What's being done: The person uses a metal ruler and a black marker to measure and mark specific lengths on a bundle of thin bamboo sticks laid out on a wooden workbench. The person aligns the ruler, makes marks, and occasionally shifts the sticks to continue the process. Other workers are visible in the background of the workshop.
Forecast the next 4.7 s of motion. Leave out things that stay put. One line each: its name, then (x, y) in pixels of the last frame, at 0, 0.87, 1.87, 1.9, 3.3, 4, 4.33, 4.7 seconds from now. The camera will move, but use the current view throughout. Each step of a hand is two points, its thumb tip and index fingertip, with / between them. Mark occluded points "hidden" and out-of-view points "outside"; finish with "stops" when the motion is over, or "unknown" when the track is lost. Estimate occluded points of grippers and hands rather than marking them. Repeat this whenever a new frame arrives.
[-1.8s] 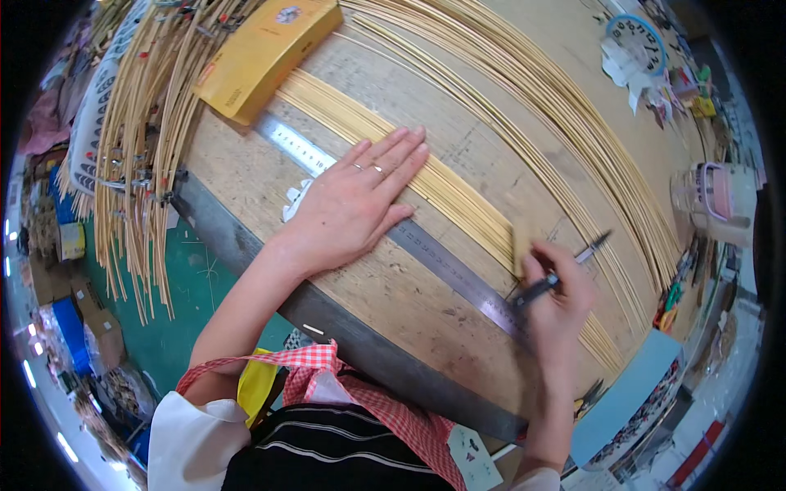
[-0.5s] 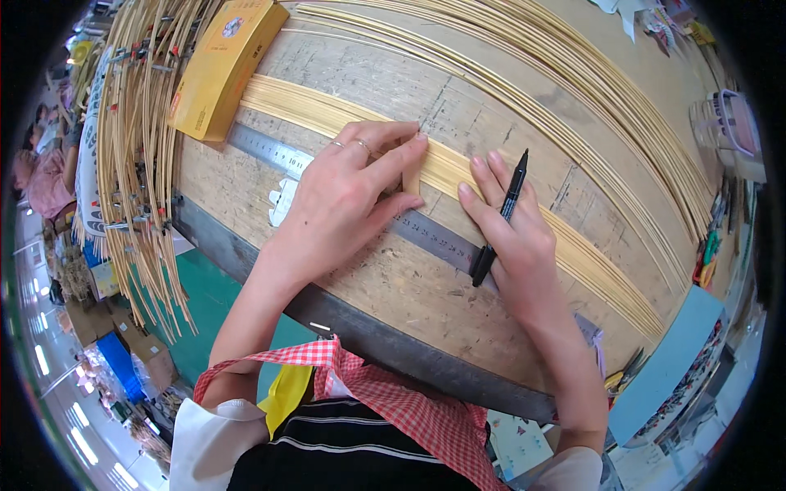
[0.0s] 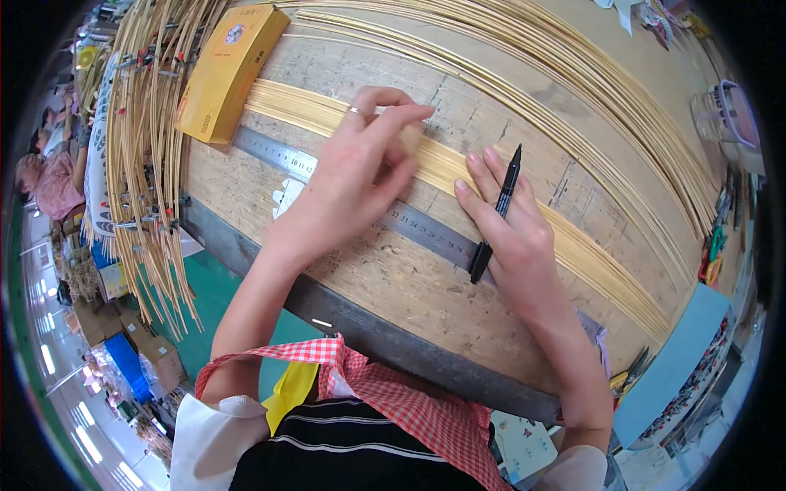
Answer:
black marker pen: (500, 214) (500, 215) (498, 214) (497, 214) (501, 215) (504, 215) (507, 215) (544, 234)
small flat bamboo guide piece: (409, 142) (408, 160) (370, 140) (367, 144) (408, 154) stops
left hand: (405, 157)/(435, 126) (397, 189)/(417, 136) (370, 164)/(353, 168) (368, 163)/(351, 166) (390, 179)/(414, 130) (392, 177)/(421, 135) stops

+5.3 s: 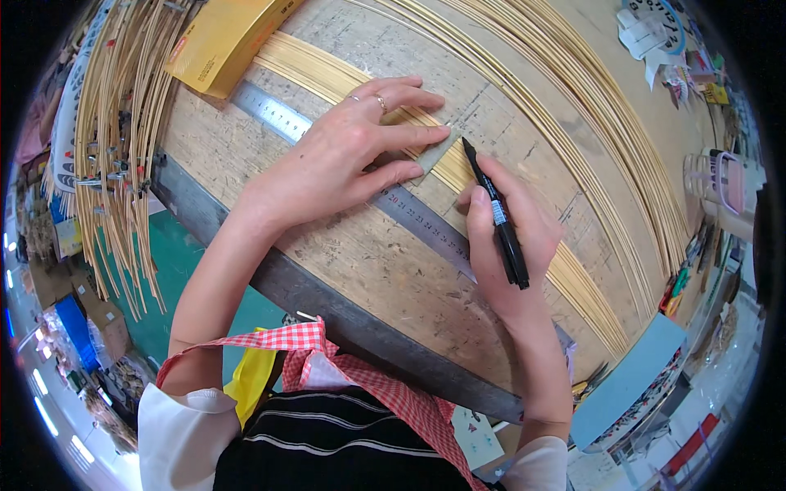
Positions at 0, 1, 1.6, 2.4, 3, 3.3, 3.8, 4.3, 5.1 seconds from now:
black marker pen: (497, 214) (462, 249) (576, 288) (555, 279) (563, 284) (556, 288) (552, 286) (553, 287) (562, 289)
small flat bamboo guide piece: (436, 151) (436, 152) (426, 148) (511, 221) (540, 248) (535, 244) (529, 238) (526, 234) hidden
flat bundle of thin bamboo sticks: (459, 172) (469, 177) (496, 199) (520, 229) (479, 185) (542, 250) (538, 246) (536, 243) (467, 166)
left hand: (409, 171)/(448, 132) (409, 169)/(450, 134) (398, 163)/(439, 129) (486, 235)/(528, 206) (519, 263)/(554, 236) (510, 256)/(551, 234) (504, 255)/(548, 236) (503, 252)/(545, 226) (521, 260)/(545, 230)
right hand: (472, 194)/(481, 161) (441, 225)/(445, 187) (545, 284)/(560, 259) (542, 280)/(542, 255) (549, 287)/(550, 260) (540, 292)/(543, 263) (538, 290)/(541, 261) (537, 291)/(541, 263) (554, 290)/(549, 260)

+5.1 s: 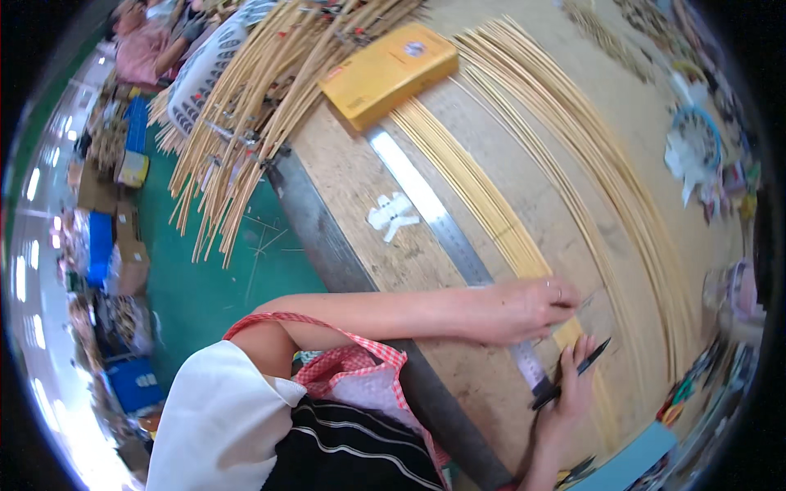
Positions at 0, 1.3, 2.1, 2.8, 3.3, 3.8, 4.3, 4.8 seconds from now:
black marker pen: (572, 373) (595, 393) (559, 382) (551, 369) (544, 372) (563, 434) (578, 423) (578, 418)
flat bundle of thin bamboo sticks: (522, 252) (565, 332) (562, 330) (560, 328) (564, 329) (560, 327) (562, 333) (562, 333)
right hand: (566, 374)/(567, 345) (594, 397)/(606, 350) (547, 367)/(572, 354) (539, 355)/(565, 338) (535, 357)/(562, 342) (546, 410)/(570, 393) (568, 424)/(588, 398) (569, 420)/(591, 394)

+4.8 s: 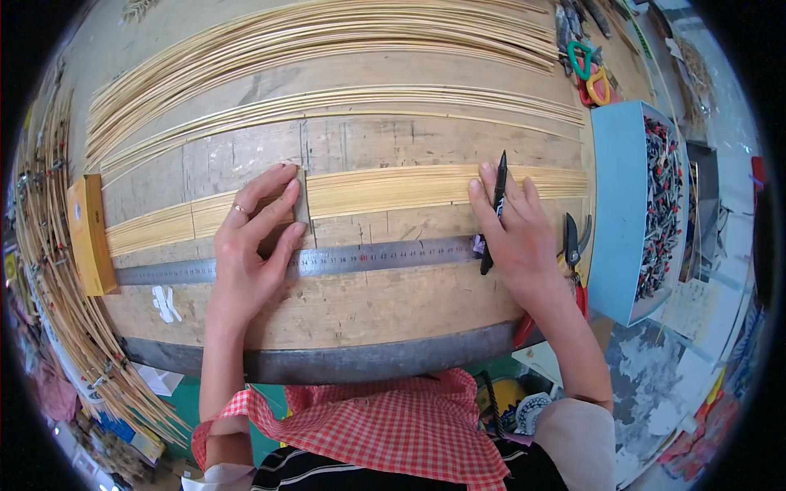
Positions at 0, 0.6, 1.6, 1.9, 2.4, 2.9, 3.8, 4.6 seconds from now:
black marker pen: (495, 212) (502, 210) (490, 218) (487, 218) (504, 216) (519, 218) (495, 224) (525, 223)
small flat bamboo guide piece: (301, 196) (305, 199) (434, 196) (428, 194) (430, 191) (432, 191) (431, 192) hidden
flat bundle of thin bamboo sticks: (350, 193) (345, 193) (328, 199) (329, 200) (319, 200) (317, 200) (314, 201) (261, 200)
left hand: (294, 227)/(302, 182) (299, 226)/(303, 183) (427, 215)/(442, 168) (431, 218)/(443, 169) (431, 217)/(440, 172) (431, 218)/(444, 170) (430, 220)/(441, 174) (453, 213)/(453, 169)
right hand: (491, 223)/(474, 182) (490, 214)/(476, 182) (484, 219)/(476, 199) (483, 224)/(475, 203) (481, 227)/(479, 189) (494, 210)/(487, 178) (472, 220)/(469, 185) (498, 225)/(490, 187)

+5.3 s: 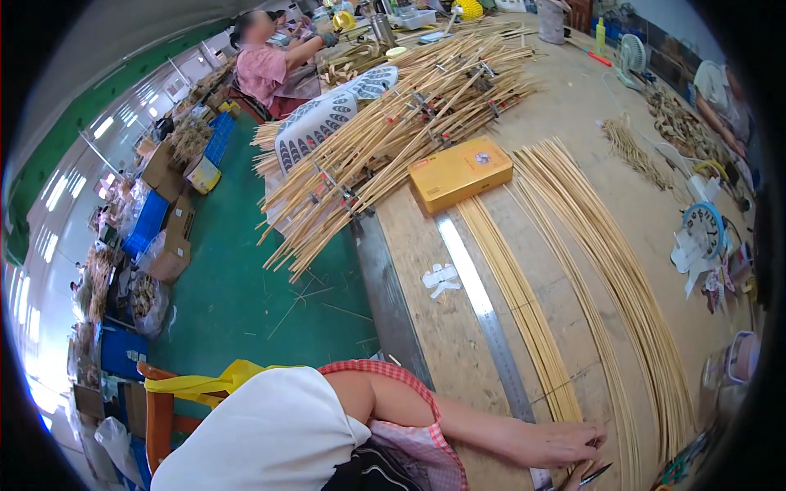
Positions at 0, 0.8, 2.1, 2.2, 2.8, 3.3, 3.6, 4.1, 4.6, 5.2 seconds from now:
black marker pen: (592, 476) (583, 476) (585, 490) (584, 489) (563, 483) (522, 455) (608, 422) (617, 415) (574, 434) (565, 447)
small flat bamboo guide piece: hidden hidden hidden hidden (498, 370) (503, 415) stops
flat bundle of thin bamboo sticks: (531, 319) (545, 341) (585, 335) (585, 335) (585, 335) (585, 335) (587, 325) (578, 317) stops
single thin bamboo stick: hidden hidden (541, 340) (538, 338) (515, 353) (515, 353) (515, 353) (515, 353) (515, 353) (510, 340)
left hand: (565, 470)/(580, 459) (472, 374)/(498, 372) (482, 345)/(514, 343) (474, 345)/(506, 343) (495, 359)/(518, 346) (478, 356)/(512, 337) (462, 334)/(501, 315) (469, 340)/(497, 320) (467, 341)/(499, 320) (471, 332)/(500, 308)
right hand: (566, 489)/(588, 459) (571, 474)/(584, 457) (578, 480)/(591, 467) (576, 480)/(588, 467) (542, 469)/(559, 454) (497, 449)/(518, 430) (580, 420)/(613, 399) (599, 409)/(607, 391) (550, 433)/(561, 421) (550, 445)/(551, 438)

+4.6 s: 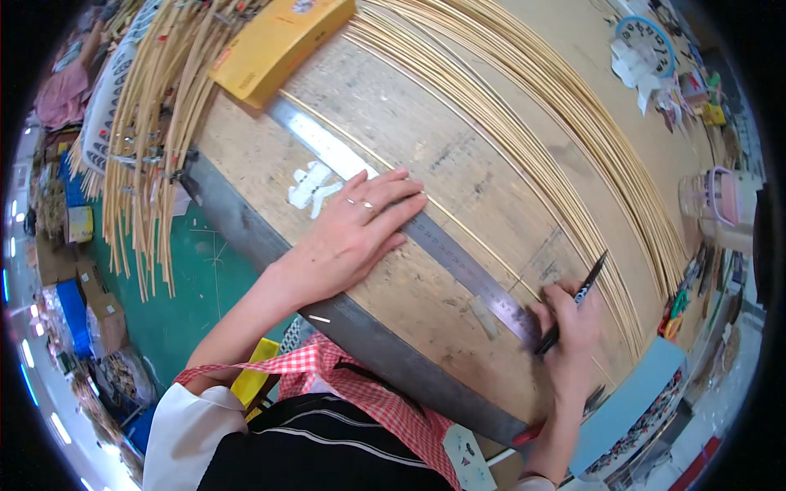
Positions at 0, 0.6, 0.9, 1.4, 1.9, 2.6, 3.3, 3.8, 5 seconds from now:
black marker pen: (572, 303) (566, 318) (562, 318) (644, 180) (617, 158) (616, 152) (617, 151) (616, 153) (648, 157)
left hand: (394, 240)/(423, 200) (393, 227)/(416, 184) (389, 225)/(416, 186) (390, 225)/(420, 188) (401, 221)/(418, 186) (399, 217)/(416, 188) (401, 212)/(416, 185) (399, 210)/(415, 184) (395, 219)/(416, 184)
right hand: (543, 307)/(552, 292) (547, 317)/(547, 313) (537, 326)/(543, 312) (615, 185)/(637, 154) (604, 158)/(618, 130) (600, 152)/(615, 124) (601, 149)/(618, 124) (601, 152)/(616, 127) (633, 152)/(635, 142)

